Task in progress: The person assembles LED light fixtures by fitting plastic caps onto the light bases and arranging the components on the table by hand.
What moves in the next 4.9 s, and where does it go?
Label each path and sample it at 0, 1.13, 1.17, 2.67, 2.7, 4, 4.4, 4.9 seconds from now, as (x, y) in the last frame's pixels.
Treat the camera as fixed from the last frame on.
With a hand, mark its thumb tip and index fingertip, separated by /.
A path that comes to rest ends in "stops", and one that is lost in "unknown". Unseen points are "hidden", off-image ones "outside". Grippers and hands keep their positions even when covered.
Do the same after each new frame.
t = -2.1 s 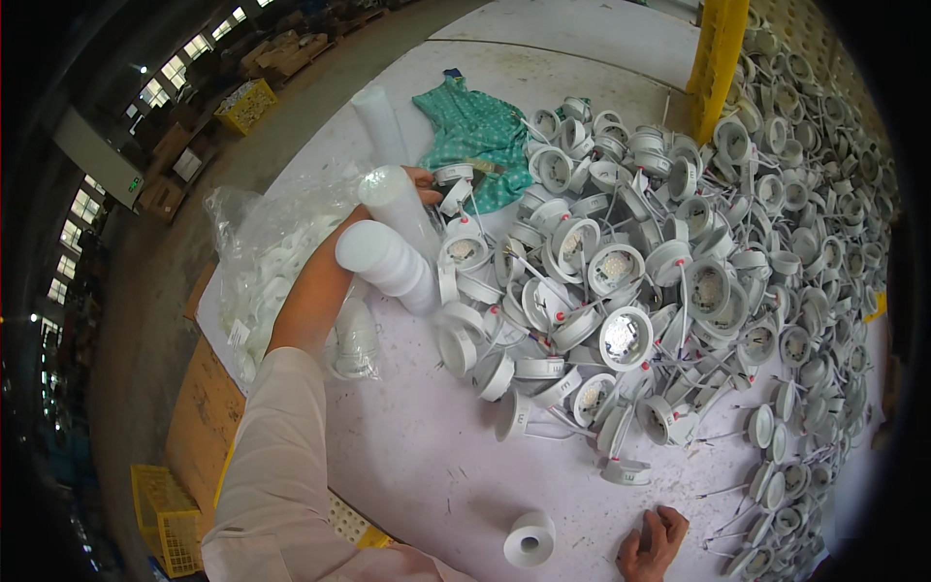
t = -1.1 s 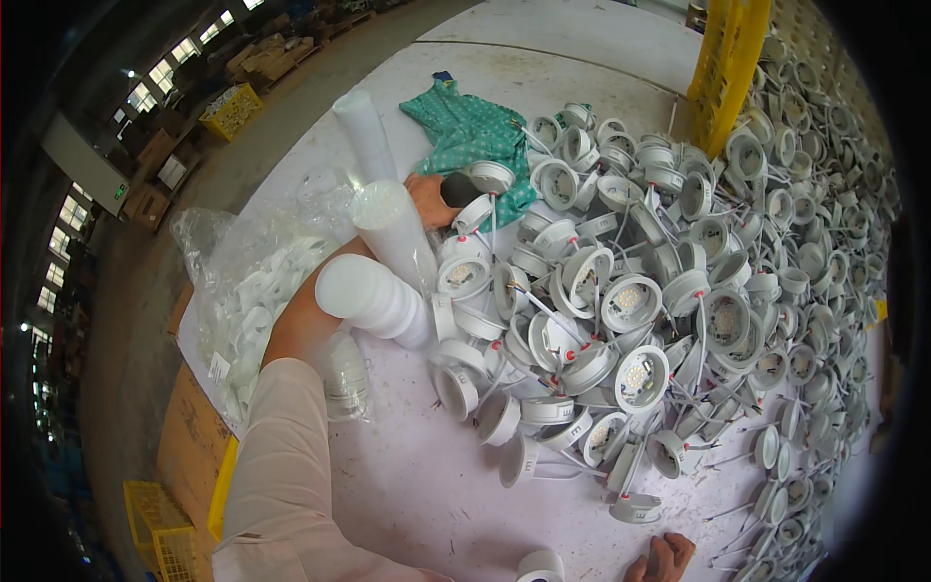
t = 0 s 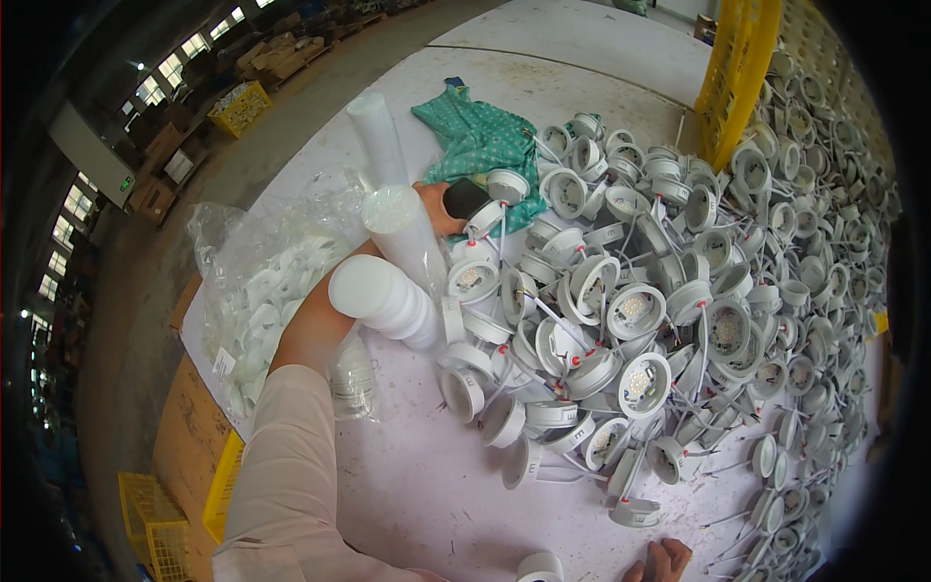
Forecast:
white LED light base with wire: (634, 514) (634, 514) (634, 514) (645, 508) (652, 513) outside outside outside
left hand: (465, 229)/(447, 197) (456, 233)/(444, 195) (458, 234)/(446, 196) outside outside outside outside outside
right hand: (639, 565)/(653, 545) (637, 565)/(652, 545) (638, 565)/(652, 546) (664, 509)/(669, 494) (666, 514)/(669, 499) outside (536, 579)/(586, 544) (533, 576)/(575, 548)

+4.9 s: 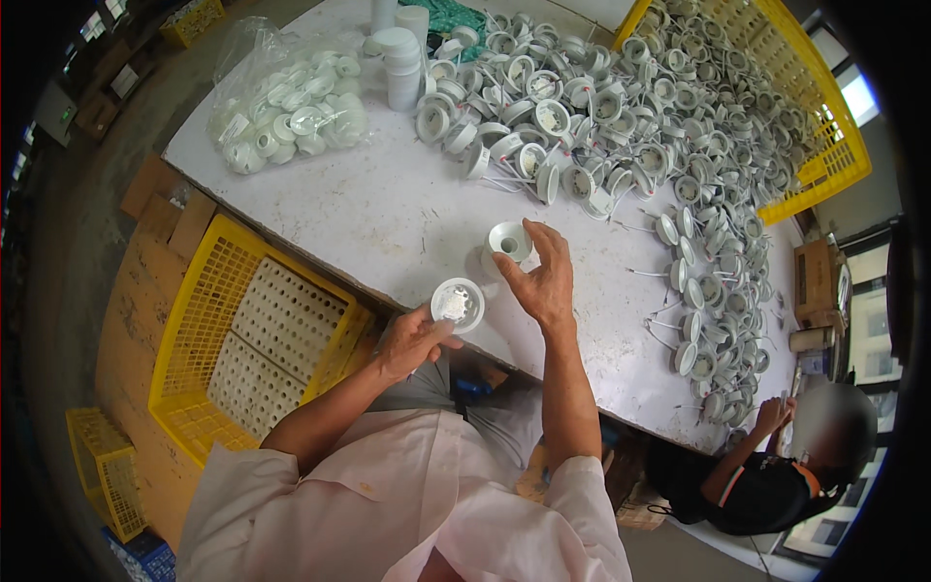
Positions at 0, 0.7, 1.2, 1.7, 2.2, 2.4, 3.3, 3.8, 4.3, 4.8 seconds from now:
white LED light base with wire: (457, 306) (488, 310) (502, 328) (498, 330) (498, 334) (504, 335) (506, 337) (539, 347) (627, 335) (674, 307)
white plastic reflector cap: (509, 242) (517, 319) (507, 329) (503, 330) (502, 335) (509, 336) (512, 338) (547, 348) (633, 335) (677, 307)
left hand: (447, 325)/(454, 315) (479, 322)/(492, 320) (490, 340)/(495, 336) (485, 340)/(487, 332) (483, 342)/(488, 331) (492, 342)/(491, 340) (494, 336)/(492, 337) (518, 354)/(512, 357) (550, 346)/(547, 343) (533, 354)/(542, 344)
right hand: (498, 261)/(527, 226) (502, 343)/(528, 297) (512, 337)/(521, 309) (508, 329)/(510, 313) (506, 336)/(510, 322) (511, 336)/(514, 322) (511, 336)/(523, 321) (516, 365)/(553, 325) (604, 347)/(635, 322) (660, 314)/(681, 301)

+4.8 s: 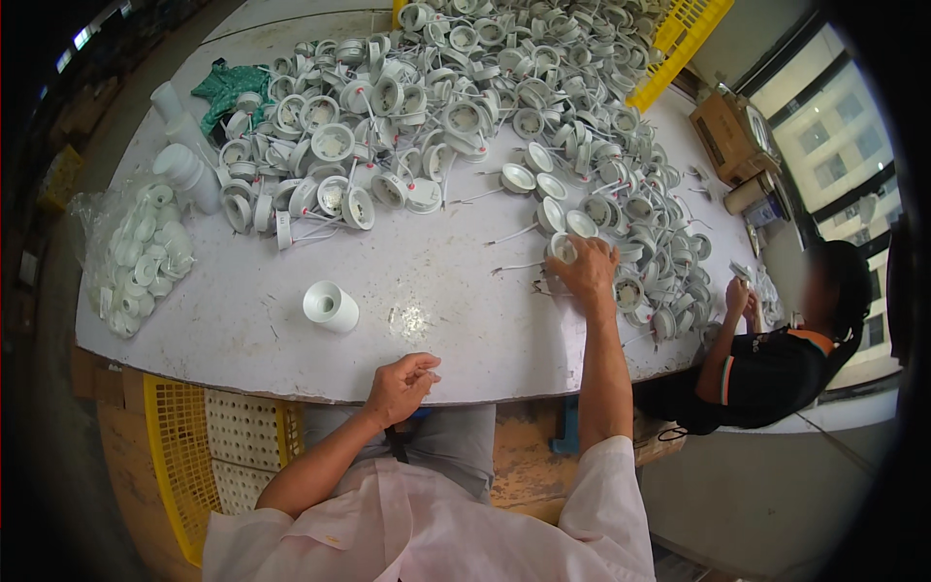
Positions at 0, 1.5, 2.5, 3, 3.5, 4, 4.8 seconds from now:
white LED light base with wire: (563, 250) (544, 216) stops
white LED light base with wire: (423, 194) (458, 341) (424, 390) (358, 387) (327, 385) (336, 377) (337, 376)
white plastic reflector cap: (564, 250) (547, 215) stops
white plastic reflector cap: (323, 303) (323, 303) (323, 303) (323, 303) (323, 302) (324, 301) (332, 276)
left hand: (428, 377)/(433, 362) (430, 410)/(438, 383) (433, 413)/(418, 393) (366, 406)/(363, 389) (339, 399)/(342, 389) (347, 392)/(354, 382) (349, 392)/(356, 382)
right hand: (552, 265)/(570, 239) (469, 344)/(469, 315) (440, 378)/(441, 365) (387, 359)/(395, 329) (329, 320)/(340, 271) (333, 320)/(337, 273) (341, 278)/(350, 266)

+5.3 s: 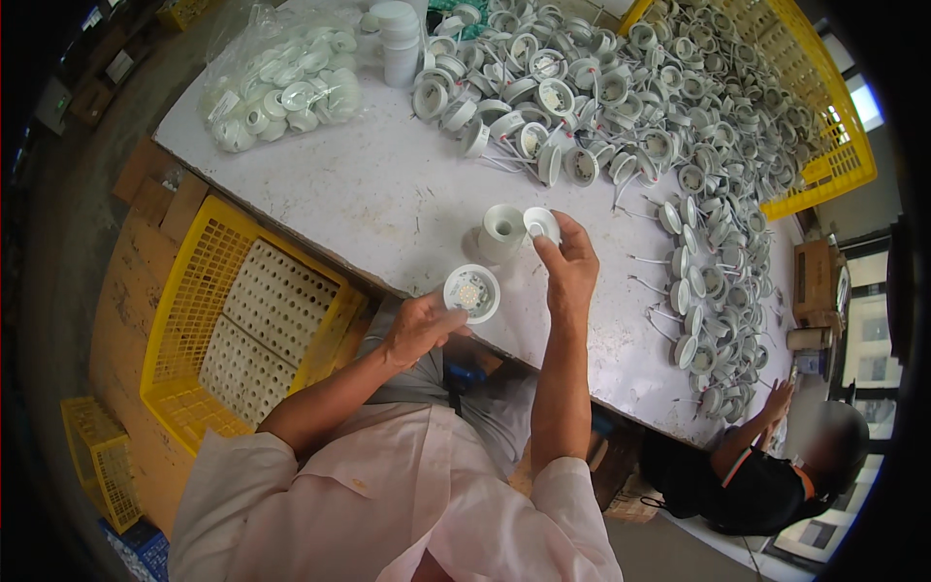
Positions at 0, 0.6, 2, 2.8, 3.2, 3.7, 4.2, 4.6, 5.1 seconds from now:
white LED light base with wire: (471, 294) (492, 302) (500, 318) (617, 323) (661, 333) stops
white LED light base with wire: (580, 166) (580, 166) (580, 166) (580, 166) (580, 166) (580, 166) (580, 166) (584, 187) (626, 327)
white plastic reflector cap: (541, 227) (498, 307) (501, 318) (620, 324) (663, 333) stops
left hand: (462, 314)/(468, 307) (473, 314)/(480, 315) (488, 328)/(493, 322) (508, 330)/(508, 318) (494, 325)/(498, 317) (494, 328)/(500, 319) (486, 337)/(495, 332) (467, 342)/(475, 338) (548, 363)/(561, 329)
right hand: (532, 239)/(549, 217) (479, 332)/(508, 283) (512, 324)/(518, 315) (598, 336)/(629, 312) (647, 332)/(666, 333) (648, 338)/(673, 344) (588, 208)/(610, 200) (588, 206)/(594, 202) (632, 325)/(629, 314)

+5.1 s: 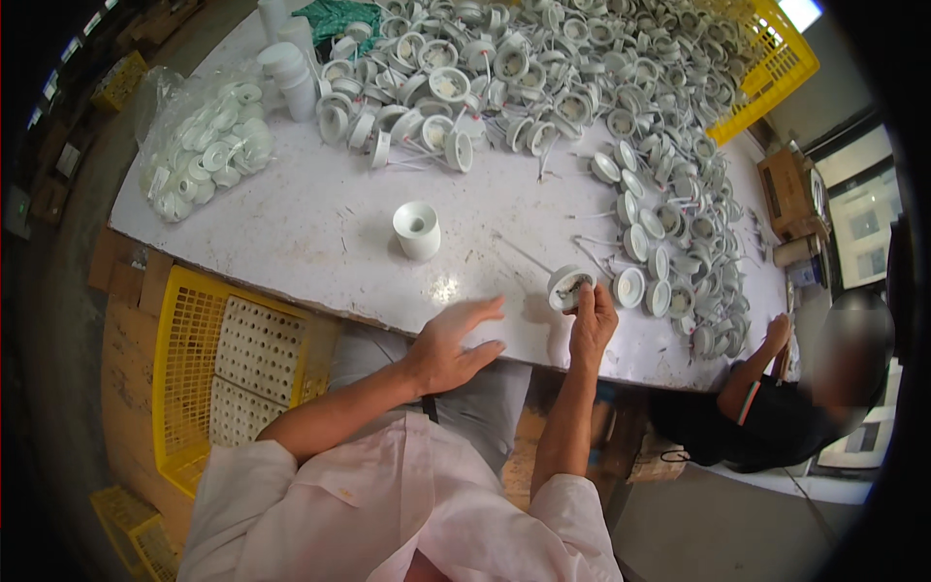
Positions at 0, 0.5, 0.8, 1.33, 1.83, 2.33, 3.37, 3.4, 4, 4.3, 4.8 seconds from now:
white LED light base with wire: (570, 290) (522, 325) (471, 321) (402, 310) (402, 306) (408, 302) (443, 312) (443, 312) (446, 314) (453, 313) (458, 311)
white plastic reflector cap: (415, 221) (415, 221) (415, 221) (415, 222) (416, 221) (453, 244) (445, 312) (445, 312) (447, 314) (454, 313) (458, 311)
left hand: (495, 346)/(499, 309) (505, 347)/(507, 331) (462, 343)/(465, 328) (404, 331)/(412, 318) (403, 326)/(412, 317) (409, 322)/(415, 311) (432, 322)/(437, 324) (432, 322)/(437, 324) (433, 322)/(436, 315) (440, 322)/(444, 318) (445, 319)/(449, 315)
right hand: (585, 286)/(580, 275) (527, 325)/(532, 300) (483, 317)/(483, 298) (419, 244)/(442, 200) (418, 239)/(438, 202) (455, 263)/(468, 228) (449, 333)/(467, 284) (454, 330)/(471, 283) (462, 314)/(462, 298) (469, 313)/(471, 298) (475, 318)/(478, 303)

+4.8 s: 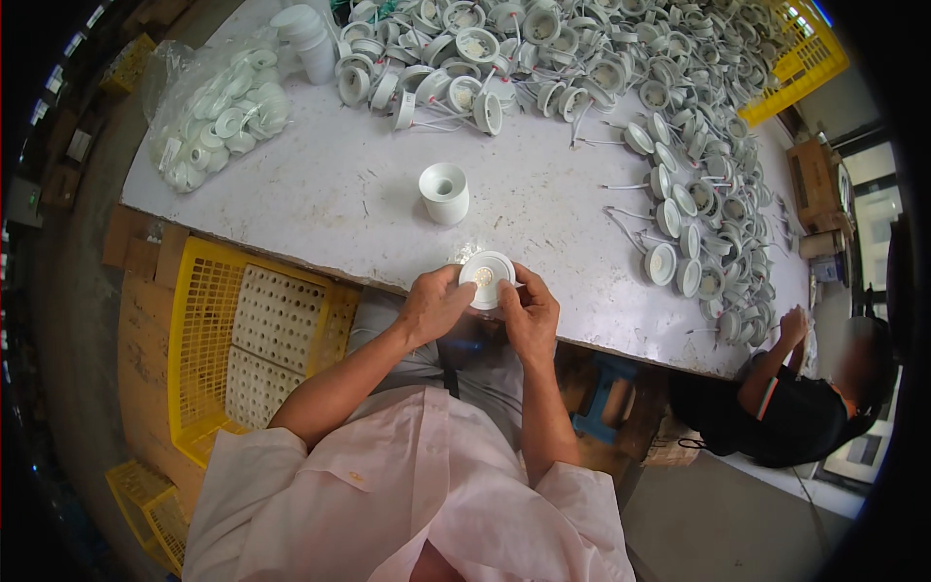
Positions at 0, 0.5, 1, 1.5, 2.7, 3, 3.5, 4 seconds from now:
white LED light base with wire: (486, 279) (491, 282) (492, 276) (607, 309) (672, 294) stops
white LED light base with wire: (598, 93) (598, 93) (598, 93) (598, 93) (598, 93) (598, 93) (606, 103) (588, 220)
white plastic reflector cap: (486, 279) (490, 282) (492, 276) (609, 310) (673, 294) stops
left hand: (471, 288)/(475, 284) (476, 292)/(473, 288) (477, 288)/(481, 283) (506, 307)/(508, 299) (482, 299)/(490, 292) (462, 313)/(470, 306) (466, 309)/(474, 303) (543, 283)/(527, 223)
right hand: (502, 287)/(506, 272) (502, 283)/(506, 272) (491, 302)/(523, 257) (588, 322)/(626, 296) (630, 217)/(647, 203) (598, 125)/(618, 104) (604, 131)/(616, 124) (585, 249)/(600, 242)

